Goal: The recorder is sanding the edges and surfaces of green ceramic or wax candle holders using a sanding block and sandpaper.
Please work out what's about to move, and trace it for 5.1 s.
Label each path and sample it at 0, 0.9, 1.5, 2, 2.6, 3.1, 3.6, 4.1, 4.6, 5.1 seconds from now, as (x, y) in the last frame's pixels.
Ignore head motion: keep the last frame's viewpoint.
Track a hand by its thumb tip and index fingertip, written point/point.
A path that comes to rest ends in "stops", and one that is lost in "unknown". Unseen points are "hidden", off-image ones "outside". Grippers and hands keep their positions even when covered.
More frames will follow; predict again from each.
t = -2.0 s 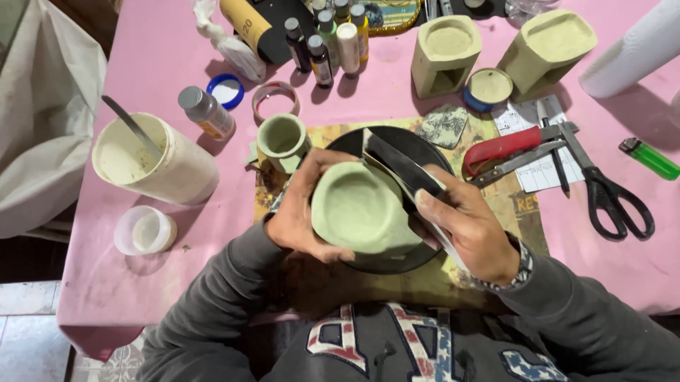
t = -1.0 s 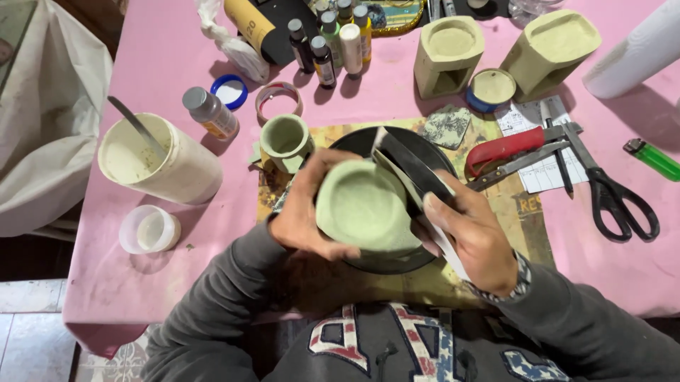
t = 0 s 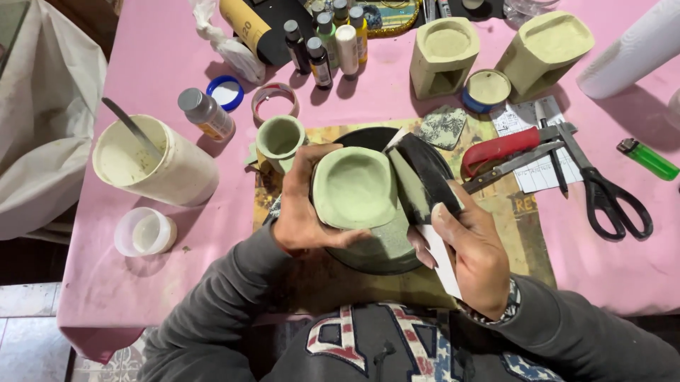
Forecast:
pale green ceramic candle holder: (356, 190) (363, 203) (359, 195) (360, 180) (358, 175) (360, 179) (367, 199) (359, 192) (366, 196) (355, 180)
white sanding paddle with black sandpaper: (425, 191) (417, 168) (420, 166) (429, 192) (417, 160) (429, 168) (431, 154) (434, 177) (423, 168) (419, 201)
left hand: (365, 238)/(342, 154) (357, 246)/(358, 159) (351, 239)/(356, 158) (387, 215)/(327, 152) (384, 209)/(326, 143) (376, 225)/(334, 147) (368, 263)/(365, 147) (371, 243)/(350, 141) (374, 238)/(351, 148) (372, 225)/(341, 139)
right hand: (441, 204)/(413, 189) (438, 184)/(410, 166) (447, 180)/(421, 158) (444, 217)/(427, 190) (446, 170)/(416, 174) (463, 167)/(423, 164) (465, 161)/(434, 160) (452, 191)/(419, 180) (437, 189)/(414, 182) (430, 217)/(410, 189)

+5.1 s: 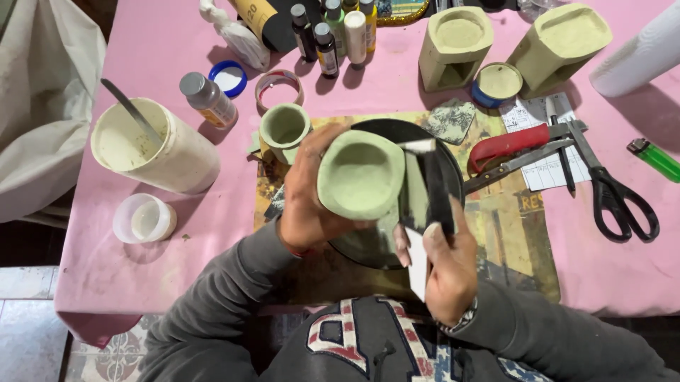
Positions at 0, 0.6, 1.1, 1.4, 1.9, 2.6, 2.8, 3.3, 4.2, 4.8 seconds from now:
pale green ceramic candle holder: (361, 176) (370, 188) (362, 175) (357, 183) (371, 192) (363, 187) (368, 196) (371, 191) (365, 178) (375, 182)
white sanding paddle with black sandpaper: (426, 199) (430, 178) (429, 192) (429, 199) (428, 173) (434, 192) (430, 180) (443, 193) (436, 199) (438, 180)
left hand: (377, 222)/(349, 133) (382, 224)/(348, 138) (381, 221)/(344, 133) (376, 229)/(346, 133) (375, 235)/(360, 139) (368, 242)/(367, 142) (363, 251)/(365, 149) (374, 246)/(370, 145) (383, 222)/(348, 133) (389, 221)/(347, 137)
right hand: (438, 217)/(417, 187) (440, 199)/(417, 180) (439, 213)/(420, 184) (441, 221)/(425, 189) (441, 195)/(421, 179) (446, 205)/(425, 181) (445, 213)/(423, 187) (450, 216)/(431, 184) (447, 219)/(428, 198) (452, 201)/(424, 188)

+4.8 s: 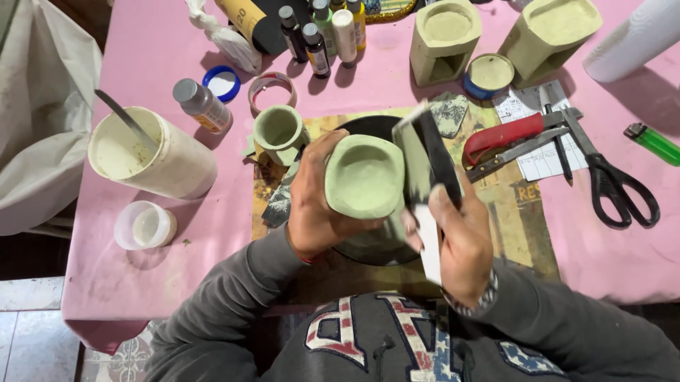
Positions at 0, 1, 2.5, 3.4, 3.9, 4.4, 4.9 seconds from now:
pale green ceramic candle holder: (364, 177) (362, 185) (353, 183) (353, 170) (358, 175) (369, 195) (355, 185)
white sanding paddle with black sandpaper: (427, 172) (431, 178) (434, 189) (424, 192) (422, 172) (436, 152) (447, 185)
left hand: (381, 216)/(334, 133) (378, 225)/(343, 137) (362, 239)/(352, 137) (381, 211)/(336, 126) (385, 218)/(338, 131) (377, 237)/(361, 147) (361, 227)/(350, 146)
right hand: (441, 192)/(414, 180) (447, 199)/(423, 182) (452, 208)/(426, 185) (436, 213)/(423, 191) (435, 188)/(411, 178) (463, 160)/(427, 149) (486, 174)/(436, 182)

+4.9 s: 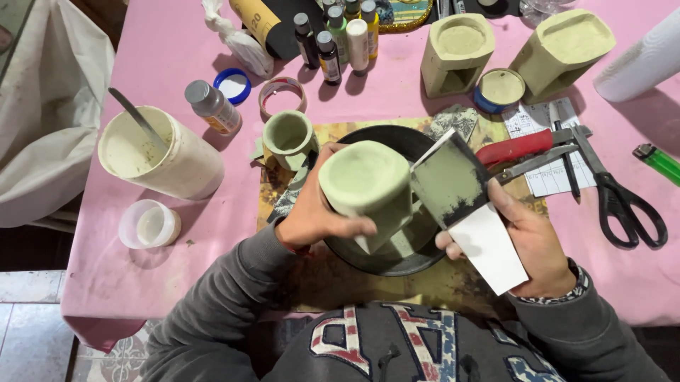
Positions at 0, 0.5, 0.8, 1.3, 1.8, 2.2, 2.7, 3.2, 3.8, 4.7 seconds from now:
pale green ceramic candle holder: (367, 189) (367, 193) (366, 191) (365, 189) (363, 188) (351, 178) (348, 177) (360, 180) stops
white sanding paddle with black sandpaper: (457, 193) (448, 191) (442, 186) (453, 180) (460, 173) (448, 187) (458, 166) (436, 171) (423, 170) (446, 155)
left hand: (372, 231)/(363, 151) (361, 216)/(368, 156) (361, 215)/(364, 154) (362, 221)/(360, 154) (364, 226)/(358, 151) (357, 214)/(344, 146) (361, 212)/(338, 144) (383, 227)/(346, 138) (389, 222)/(340, 143) (389, 225)/(344, 141)
right hand: (497, 184)/(446, 190) (463, 212)/(445, 187) (464, 206)/(448, 178) (494, 187)/(456, 181) (485, 173)/(443, 187) (482, 173)/(425, 177) (463, 187)/(452, 171) (436, 194)/(429, 162) (430, 204)/(422, 237) (464, 174)/(430, 163)

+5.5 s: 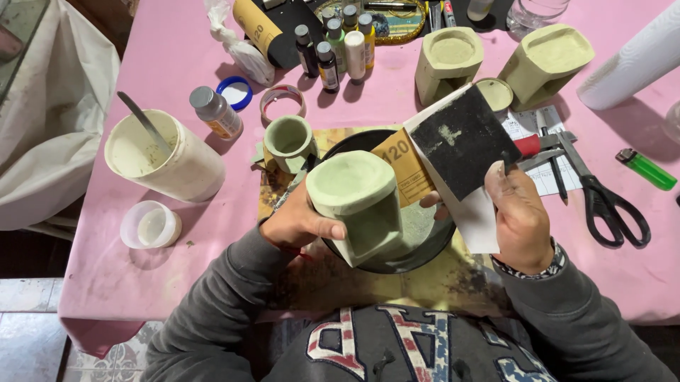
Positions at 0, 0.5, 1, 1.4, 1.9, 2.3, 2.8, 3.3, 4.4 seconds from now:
pale green ceramic candle holder: (355, 202) (366, 206) (362, 217) (342, 202) (353, 208) (367, 204) (364, 200) (370, 207) (371, 210)
white sanding paddle with black sandpaper: (459, 152) (440, 146) (431, 152) (435, 143) (422, 156) (423, 158) (445, 163) (421, 194) (418, 183)
left hand: (343, 233)/(361, 163) (349, 250)/(376, 163) (315, 267)/(376, 159) (309, 263)/(373, 145) (320, 263)/(376, 158) (351, 248)/(387, 156) (375, 260)/(374, 159) (394, 251)/(353, 160) (383, 251)/(358, 159)
right hand: (499, 161)/(446, 159) (437, 200)/(481, 125) (431, 199)/(460, 131) (455, 179)/(470, 124) (466, 192)/(454, 142) (445, 194)/(435, 155) (450, 204)/(447, 166) (428, 233)/(428, 177) (428, 226)/(424, 188)

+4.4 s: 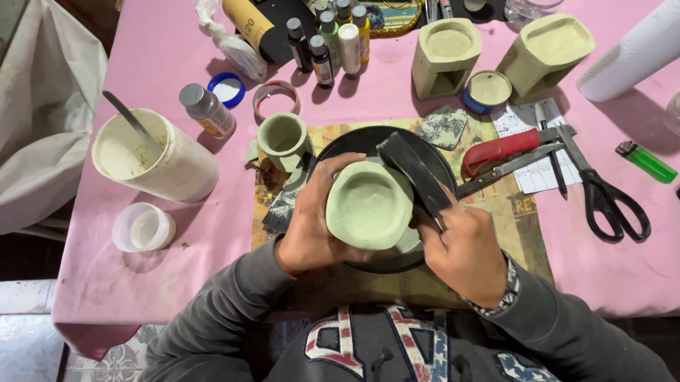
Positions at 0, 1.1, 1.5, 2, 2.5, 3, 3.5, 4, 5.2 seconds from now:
pale green ceramic candle holder: (370, 206) (360, 201) (368, 208) (366, 197) (372, 194) (359, 196) (370, 214) (353, 202) (362, 192)
white sanding paddle with black sandpaper: (416, 177) (422, 195) (416, 183) (423, 180) (424, 170) (422, 192) (409, 180) (421, 196) (418, 179)
left hand: (383, 246)/(356, 154) (371, 246)/(352, 153) (371, 253)/(357, 159) (382, 237)/(344, 148) (385, 225)/(344, 152) (374, 241)/(343, 150) (367, 263)/(356, 163) (358, 251)/(340, 158) (384, 226)/(329, 154)
right hand: (427, 221)/(423, 183) (428, 234)/(423, 185) (430, 225)/(422, 184) (419, 226)/(421, 207) (413, 214)/(430, 233) (428, 229)/(428, 194) (428, 225)/(427, 193) (433, 230)/(424, 181) (407, 218)/(420, 221)

